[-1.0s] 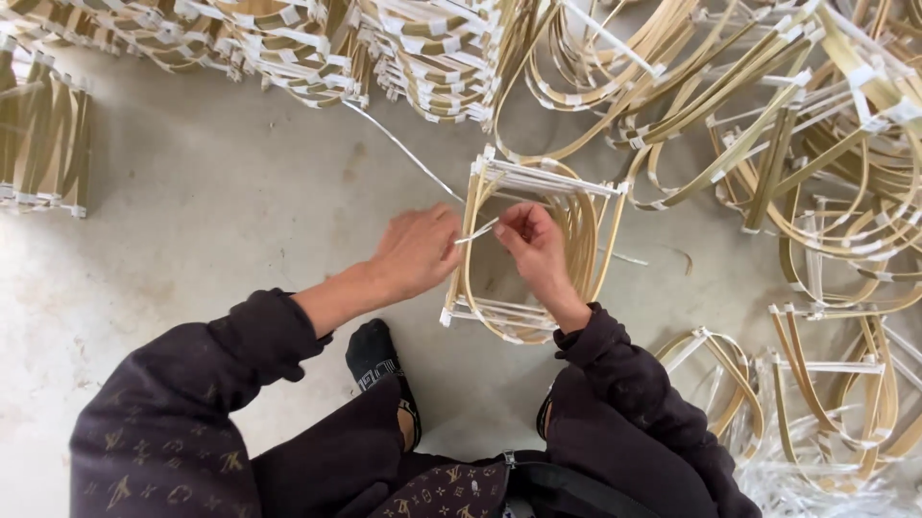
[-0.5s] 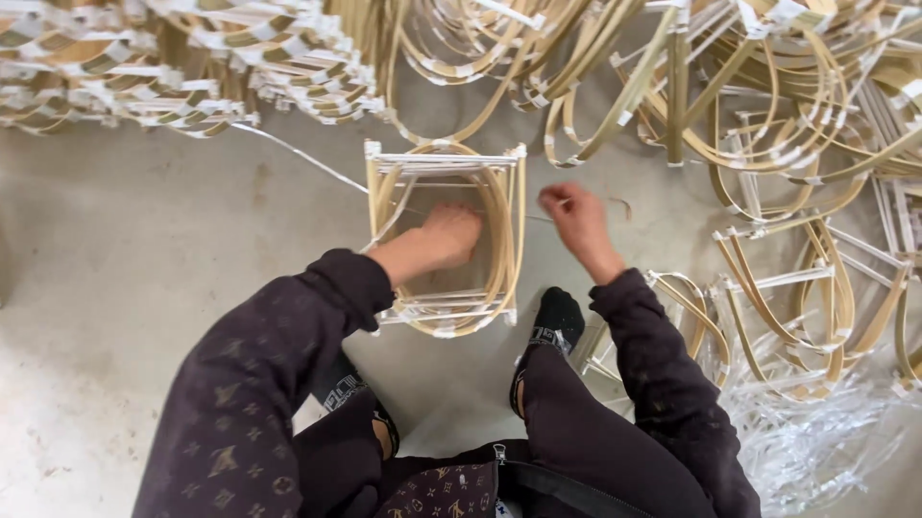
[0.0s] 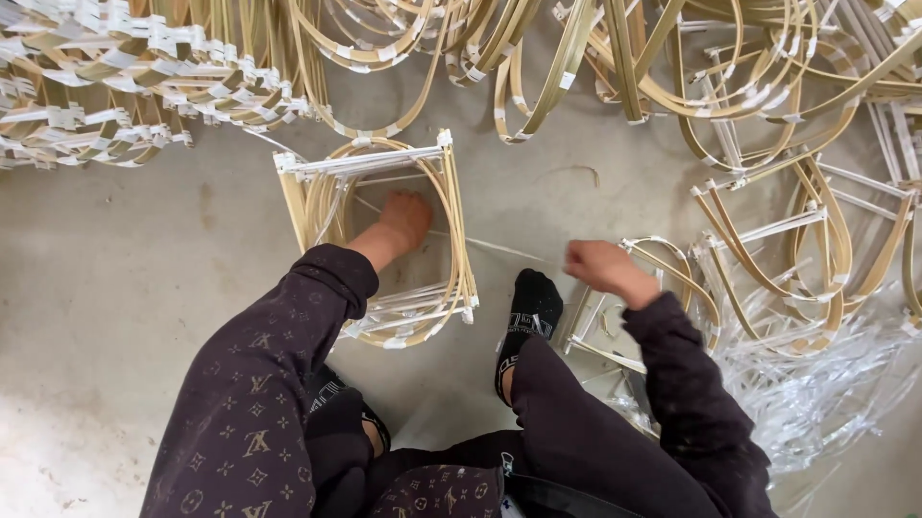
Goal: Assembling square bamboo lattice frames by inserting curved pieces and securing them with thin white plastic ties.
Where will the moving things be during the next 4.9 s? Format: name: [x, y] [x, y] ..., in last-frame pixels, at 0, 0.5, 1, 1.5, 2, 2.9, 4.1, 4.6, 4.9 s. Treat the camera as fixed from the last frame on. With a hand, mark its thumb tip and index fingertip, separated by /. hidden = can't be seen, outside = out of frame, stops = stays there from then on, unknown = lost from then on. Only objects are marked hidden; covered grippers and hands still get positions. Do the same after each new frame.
stack of square bamboo frames: [380, 239] [380, 239] [380, 239] [380, 239] [380, 239] [397, 230] [392, 235] [399, 235] [402, 233]
long white plastic tie: [483, 245] [487, 225] [480, 219] [486, 251] [478, 238] [463, 216] [481, 214] [524, 200] [522, 196]
left hand: [417, 236]/[421, 222] [420, 242]/[408, 248] [481, 279]/[488, 228] [481, 234]/[486, 234] [473, 268]/[480, 257] [466, 238]/[473, 266] [470, 215]/[462, 246] [527, 202]/[512, 208] [504, 222]/[497, 197]
right hand: [566, 265]/[573, 260] [569, 191]/[561, 173] [502, 243]/[495, 235] [497, 243]/[482, 214] [501, 223]/[487, 224] [481, 178]/[472, 193] [531, 155]/[524, 169] [502, 223]/[503, 217] [508, 206]/[504, 202]

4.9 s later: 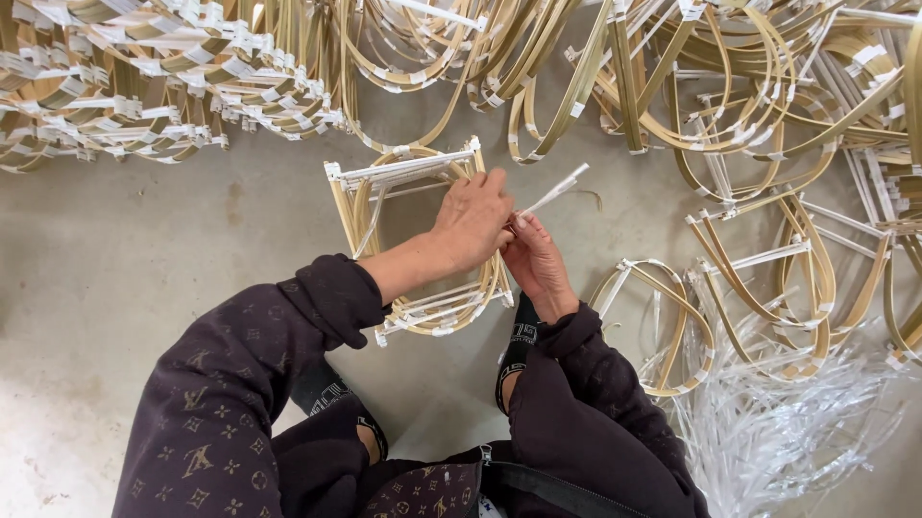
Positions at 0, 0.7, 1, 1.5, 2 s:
stack of square bamboo frames: [418, 239] [418, 237] [419, 237] [422, 237] [444, 174]
long white plastic tie: [530, 210] [506, 221] [506, 222] [512, 213] hidden
left hand: [513, 233]/[507, 211] [499, 220]/[492, 222] [497, 220]/[494, 217] [498, 236]/[489, 229] [533, 217]/[493, 169]
right hand: [517, 221]/[513, 218] [517, 215]/[512, 214] [514, 230]/[505, 225] [519, 222]/[513, 210] [535, 198]/[530, 189]

